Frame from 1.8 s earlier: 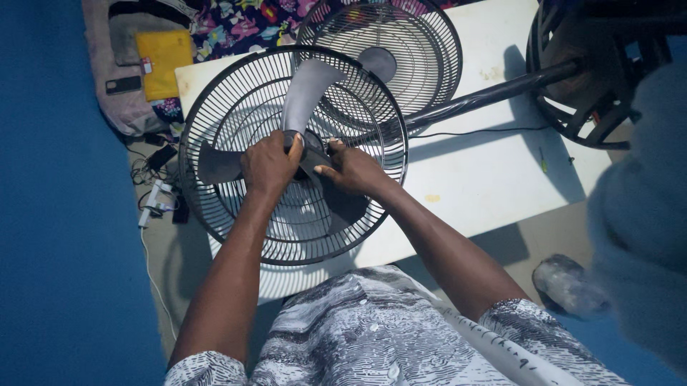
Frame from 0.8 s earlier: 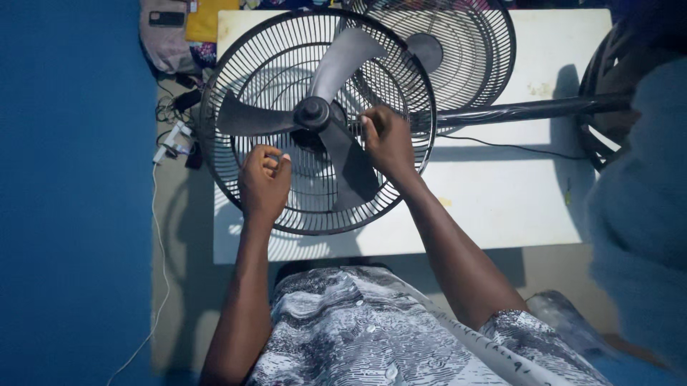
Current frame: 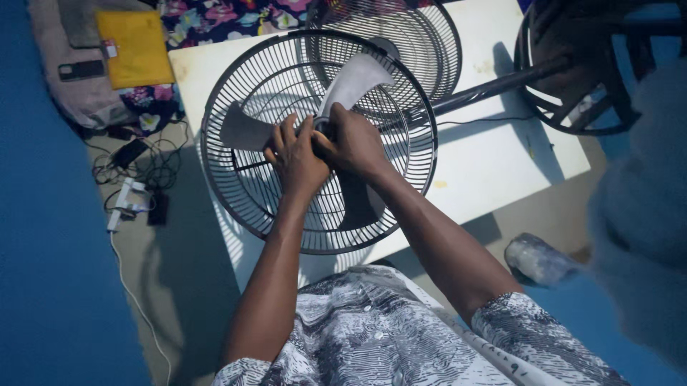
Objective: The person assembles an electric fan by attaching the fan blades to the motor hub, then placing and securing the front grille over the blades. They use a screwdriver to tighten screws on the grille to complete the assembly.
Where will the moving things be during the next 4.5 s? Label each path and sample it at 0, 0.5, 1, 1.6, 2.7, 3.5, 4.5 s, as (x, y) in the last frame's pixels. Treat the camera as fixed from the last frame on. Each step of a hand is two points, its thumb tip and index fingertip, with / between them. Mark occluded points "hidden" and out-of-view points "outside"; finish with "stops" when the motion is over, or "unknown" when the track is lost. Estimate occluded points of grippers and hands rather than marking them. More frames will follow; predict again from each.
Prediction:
grey three-blade fan propeller: (324, 129) (322, 132) (322, 130) (322, 128) (322, 129) (319, 133) (332, 146)
round black blade cap: (323, 127) (317, 131) (318, 129) (318, 127) (318, 128) (324, 141) (324, 141)
left hand: (323, 151)/(311, 117) (320, 143)/(314, 123) (322, 150)/(315, 126) (323, 155)/(316, 128) (324, 154)/(317, 128) (266, 148)/(252, 137) (289, 164)/(274, 151)
right hand: (314, 136)/(334, 122) (314, 134)/(328, 120) (316, 135)/(333, 122) (313, 131)/(338, 132) (319, 138)/(337, 131) (351, 171)/(356, 169) (374, 166)/(373, 165)

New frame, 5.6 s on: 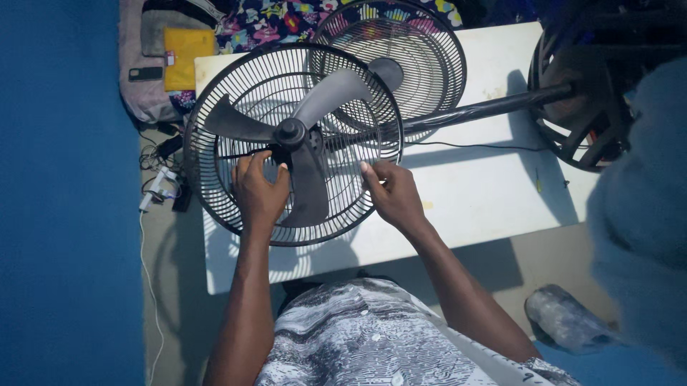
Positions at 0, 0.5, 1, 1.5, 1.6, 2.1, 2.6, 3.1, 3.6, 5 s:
black pedestal fan body: (410, 125) (410, 125) (410, 125) (410, 125) (410, 125) (410, 125) (410, 125) (410, 125) (410, 125) (379, 123)
left hand: (283, 168)/(269, 153) (338, 158)/(361, 179) (309, 151)/(352, 168) (235, 139)/(318, 124) (249, 136)/(329, 127) (304, 121)/(367, 128) (366, 146)/(378, 138) (431, 151)/(436, 148) (473, 144)/(475, 144) (374, 122)/(351, 141)
right hand: (363, 166)/(370, 186) (331, 180)/(343, 170) (342, 181)/(327, 170) (321, 173)/(319, 173) (316, 172)/(319, 182) (349, 169)/(345, 179) (401, 172)/(389, 179) (481, 158)/(462, 182) (536, 136)/(523, 149) (519, 89)/(512, 100)

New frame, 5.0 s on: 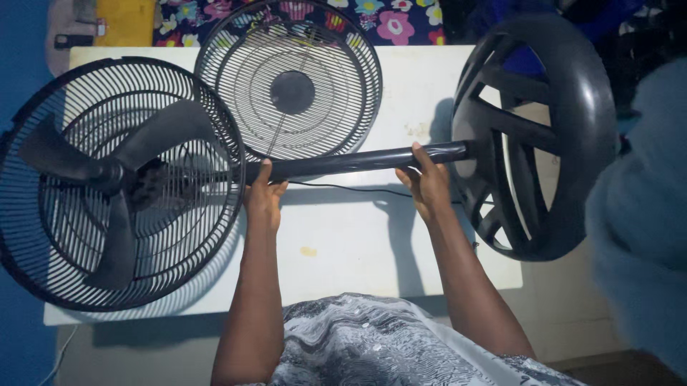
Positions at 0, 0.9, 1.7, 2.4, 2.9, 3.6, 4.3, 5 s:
front grille with red logo: (292, 92) (292, 92) (292, 92) (292, 92) (292, 92) (307, 93) (310, 94) (330, 39)
left hand: (267, 164)/(257, 177) (274, 156)/(262, 168) (265, 190)/(269, 188) (192, 224)/(201, 208) (210, 214)/(213, 198) (275, 197)/(267, 183) (280, 199)/(273, 185) (269, 195)/(267, 184)
right hand: (415, 146)/(413, 155) (428, 145)/(411, 158) (387, 172)/(376, 181) (336, 199)/(331, 202) (373, 107)/(377, 111) (392, 104)/(396, 108) (389, 107)/(391, 110) (429, 50)/(435, 62)

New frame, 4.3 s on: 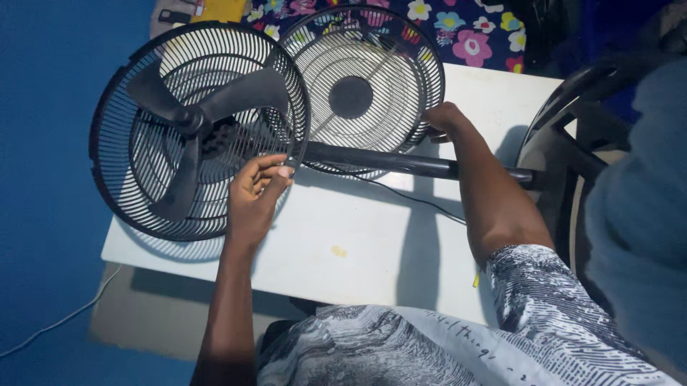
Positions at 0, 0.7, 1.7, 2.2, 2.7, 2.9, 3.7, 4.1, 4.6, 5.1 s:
front grille with red logo: (351, 96) (376, 45) (327, 45) (380, 12) outside (346, 5) (259, 38) (234, 82) (234, 103) (229, 123)
left hand: (286, 173)/(285, 160) (278, 167)/(280, 158) (221, 156)/(207, 120) (308, 159)/(296, 99) (432, 63)/(419, 76) (354, 51)/(350, 61) (97, 120)/(96, 91) (72, 160)/(86, 127) (108, 163)/(95, 160) (114, 177)/(109, 176)
right hand: (422, 119)/(424, 122) (468, 66)/(472, 79) (365, 179)/(370, 172) (391, 152)/(403, 153) (386, 138)/(405, 139) (363, 149)/(375, 135) (357, 121)/(351, 133) (320, 172)/(331, 165) (281, 191)/(314, 173) (269, 203)/(300, 185)

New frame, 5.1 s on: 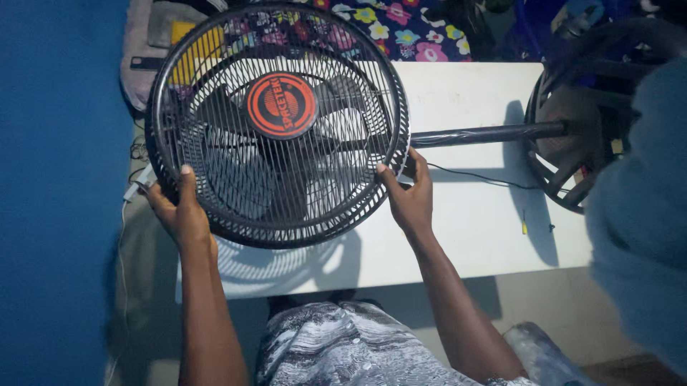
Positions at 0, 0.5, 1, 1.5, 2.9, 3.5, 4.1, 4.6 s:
left hand: (186, 171)/(171, 173) (188, 162)/(170, 165) (186, 152)/(170, 152) (188, 148)/(171, 152) (192, 158)/(175, 160) (194, 157)/(173, 165) (196, 158)/(178, 161) (191, 156)/(181, 155)
right hand: (381, 167)/(399, 148) (366, 168)/(388, 149) (363, 172)/(386, 156) stops

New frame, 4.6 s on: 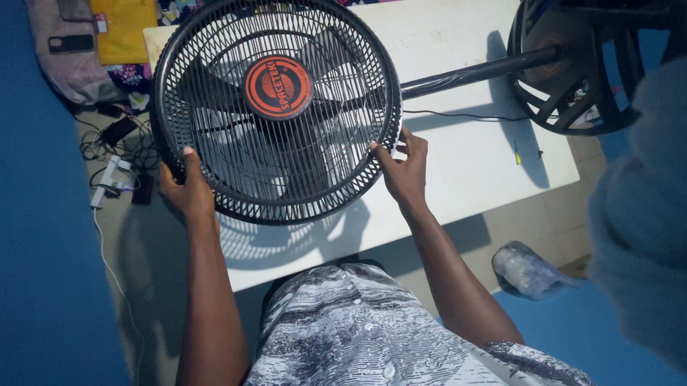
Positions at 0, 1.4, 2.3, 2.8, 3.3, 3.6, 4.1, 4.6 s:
front grille with red logo: (277, 89) (276, 85) (277, 84) (280, 84) (283, 82) (279, 79) (279, 77) (280, 68)
left hand: (189, 149)/(172, 149) (184, 144)/(167, 148) (186, 147)/(162, 161) (189, 145)/(165, 157) (192, 139)/(167, 150) (186, 133)/(168, 140) (188, 124)/(166, 135) (190, 118)/(168, 131)
right hand: (373, 146)/(395, 128) (371, 143)/(391, 127) (371, 143)/(391, 126) (373, 142)/(392, 128) (374, 141)/(390, 131) (370, 137)/(388, 129) (368, 134)/(375, 126) (369, 124)/(378, 115)

